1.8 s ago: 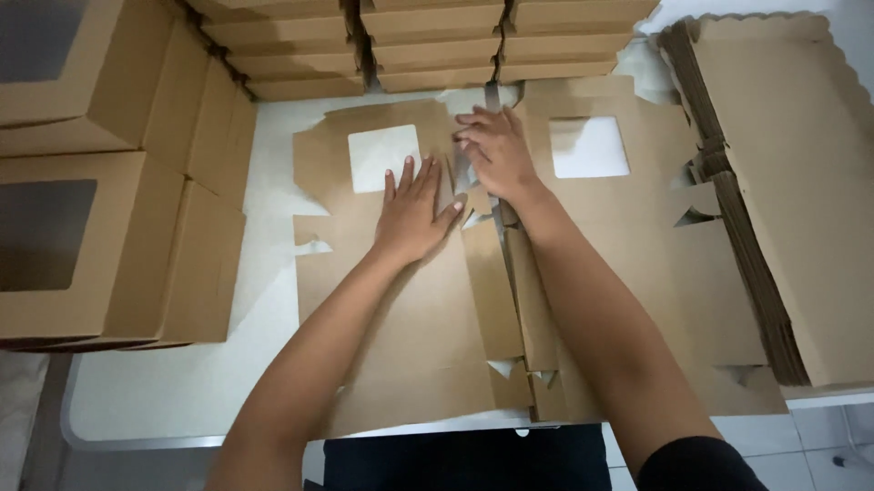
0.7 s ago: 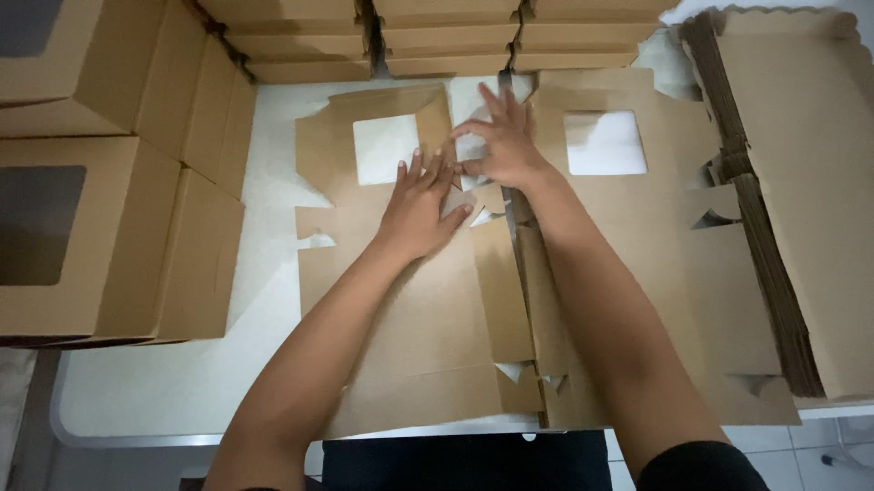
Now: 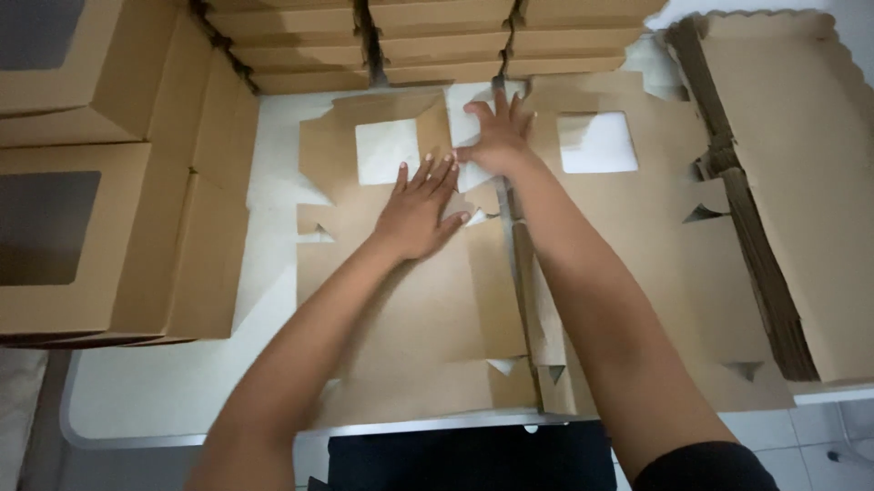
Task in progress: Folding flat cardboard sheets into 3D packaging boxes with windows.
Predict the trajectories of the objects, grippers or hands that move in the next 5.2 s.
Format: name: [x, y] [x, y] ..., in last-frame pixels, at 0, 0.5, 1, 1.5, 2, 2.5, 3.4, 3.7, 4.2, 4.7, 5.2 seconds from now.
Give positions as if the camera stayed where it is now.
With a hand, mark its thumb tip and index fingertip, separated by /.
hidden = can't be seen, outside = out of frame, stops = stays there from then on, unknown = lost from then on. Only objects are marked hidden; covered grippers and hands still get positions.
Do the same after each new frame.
left hand: [467, 213]/[457, 163] [472, 224]/[460, 177] [464, 239]/[460, 188] [464, 240]/[460, 189] [466, 242]/[462, 189] [465, 239]/[466, 194] [350, 192]/[306, 174] [353, 188]/[328, 166] [363, 192]/[343, 178] [354, 196]/[341, 184] [355, 199]/[341, 187]
right hand: [453, 154]/[465, 113] [449, 143]/[475, 97] [445, 118]/[490, 71] [445, 99]/[498, 71] [448, 101]/[492, 81] [455, 158]/[468, 141] [454, 173]/[460, 128] [450, 168]/[460, 126] [443, 185]/[430, 126] [379, 191]/[348, 175] [375, 182]/[348, 157]

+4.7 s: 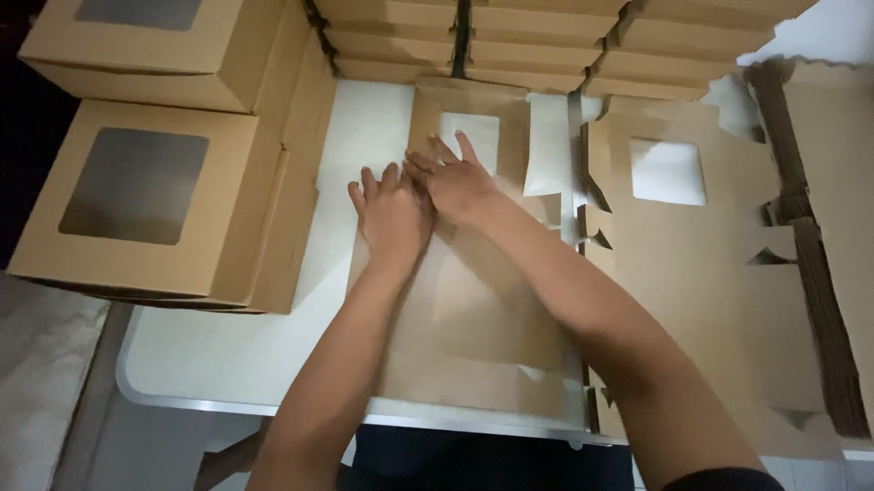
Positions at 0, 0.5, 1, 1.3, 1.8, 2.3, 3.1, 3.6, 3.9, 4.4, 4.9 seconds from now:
left hand: [418, 192]/[406, 178] [419, 195]/[406, 181] [420, 195]/[405, 182] [417, 197]/[403, 189] [415, 201]/[404, 190] [417, 197]/[402, 182] [418, 195]/[407, 182] [420, 194]/[415, 178] [421, 195]/[407, 171] [450, 203]/[442, 180] [499, 230]/[500, 197]
right hand: [442, 190]/[412, 170] [440, 181]/[415, 153] [426, 139]/[418, 121] [416, 148]/[415, 100] [416, 173]/[417, 99] [435, 136]/[421, 99] [433, 179]/[431, 178] [548, 205]/[552, 164] [558, 193]/[560, 175] [547, 209]/[542, 177] [538, 211]/[521, 204]

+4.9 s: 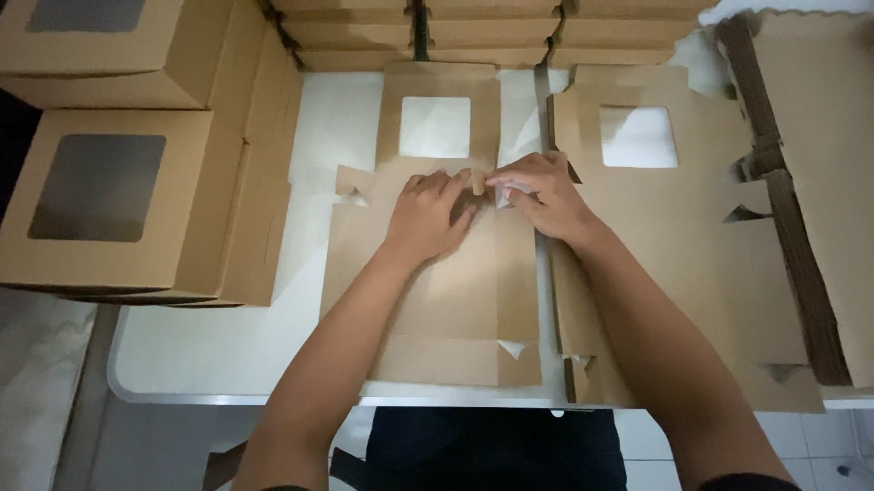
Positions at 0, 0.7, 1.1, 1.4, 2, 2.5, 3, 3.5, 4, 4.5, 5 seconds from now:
left hand: [471, 208]/[469, 175] [469, 213]/[468, 187] [470, 220]/[469, 195] [474, 218]/[471, 194] [476, 218]/[477, 198] [471, 217]/[469, 192] [472, 216]/[470, 186] [476, 220]/[475, 193] [474, 222]/[471, 184] [474, 221]/[468, 183] [336, 155]/[328, 157]
right hand: [508, 186]/[491, 180] [505, 192]/[490, 190] [511, 191]/[494, 186] [513, 193]/[492, 182] [507, 210]/[498, 205] [502, 213]/[492, 201] [501, 219]/[488, 203] [502, 216]/[486, 199] [498, 200]/[486, 180] [502, 215]/[487, 202] [500, 213]/[487, 202]

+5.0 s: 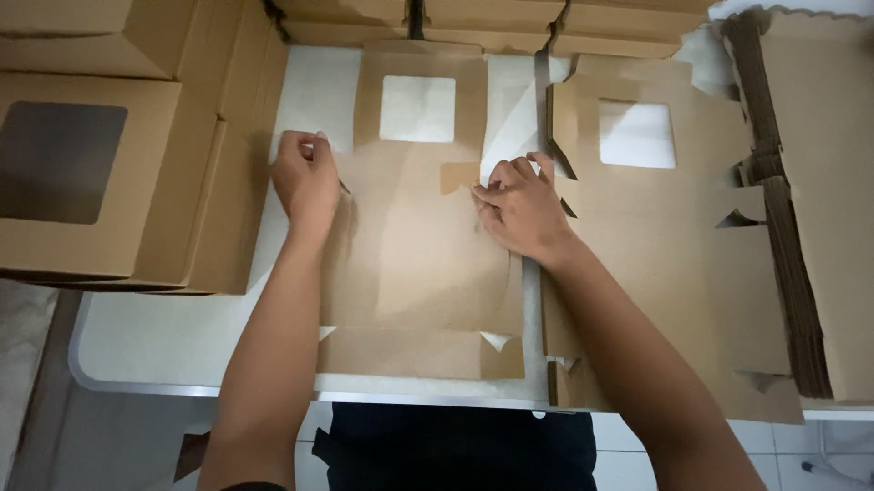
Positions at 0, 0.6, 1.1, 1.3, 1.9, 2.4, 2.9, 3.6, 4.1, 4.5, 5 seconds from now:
left hand: [321, 139]/[312, 140] [355, 170]/[353, 158] [349, 176]/[354, 167] [350, 185]/[351, 170] [351, 181]/[349, 164] [357, 180]/[361, 181] [373, 199]/[356, 171] [369, 209]/[354, 195] [375, 208]/[354, 168] [381, 217]/[361, 202] [456, 217]/[440, 189]
right hand: [491, 208]/[478, 196] [489, 204]/[478, 196] [489, 204]/[477, 195] [490, 205]/[477, 195] [490, 204]/[478, 196] [490, 201]/[476, 194] [489, 200]/[474, 195] [488, 204]/[479, 197] [484, 205]/[483, 177] [489, 206]/[491, 196] [485, 208]/[495, 199]

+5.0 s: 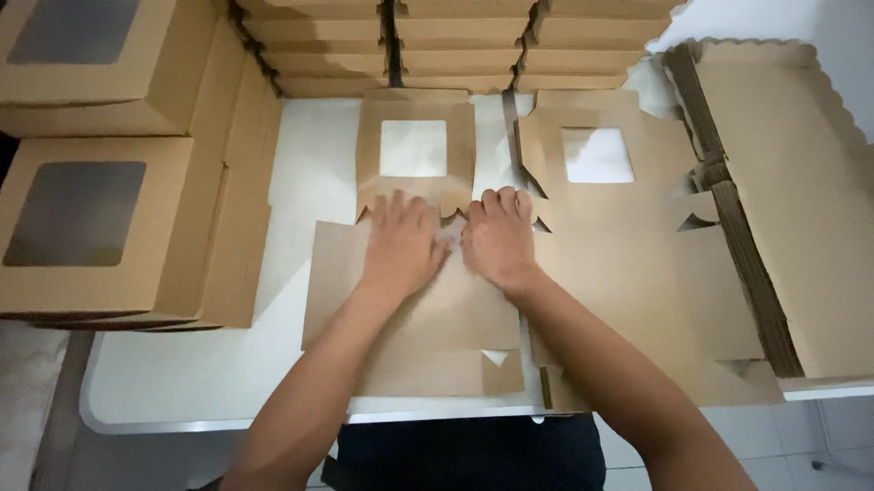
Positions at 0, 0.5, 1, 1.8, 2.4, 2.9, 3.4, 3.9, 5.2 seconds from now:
left hand: [444, 239]/[427, 215] [454, 251]/[453, 218] [447, 245]/[458, 211] [441, 241]/[438, 208] [444, 265]/[455, 221] [455, 295]/[454, 220] [453, 312]/[452, 216] stops
right hand: [470, 229]/[478, 221] [498, 217]/[499, 229] [486, 225]/[473, 199] [454, 279]/[455, 241] [466, 304]/[462, 237] [466, 324]/[464, 243] [462, 268]/[484, 202] [453, 227]/[487, 200] [461, 337]/[470, 263]

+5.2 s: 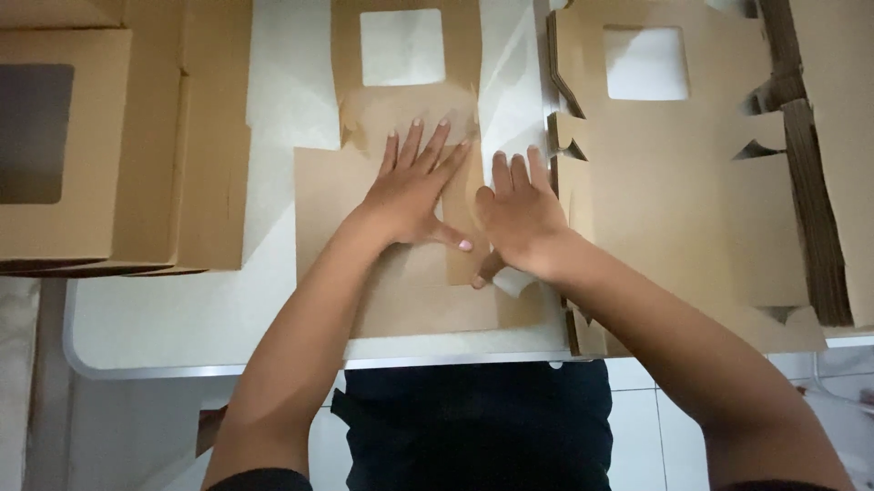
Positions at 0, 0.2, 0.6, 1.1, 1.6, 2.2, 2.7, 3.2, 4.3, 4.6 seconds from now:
left hand: [472, 253]/[465, 144] [474, 255]/[464, 143] [477, 254]/[466, 143] [472, 250]/[465, 144] [475, 250]/[465, 142] [475, 251]/[466, 141] [471, 251]/[466, 142] [470, 251]/[468, 142] [461, 248]/[466, 169] [468, 242]/[468, 163]
right hand: [477, 279]/[488, 196] [481, 285]/[492, 204] [484, 240]/[501, 192] [473, 213]/[492, 182] [474, 266]/[484, 197] [500, 258]/[509, 240] [513, 306]/[513, 291] [486, 308]/[495, 291] [478, 298]/[486, 292] [482, 296]/[492, 290]

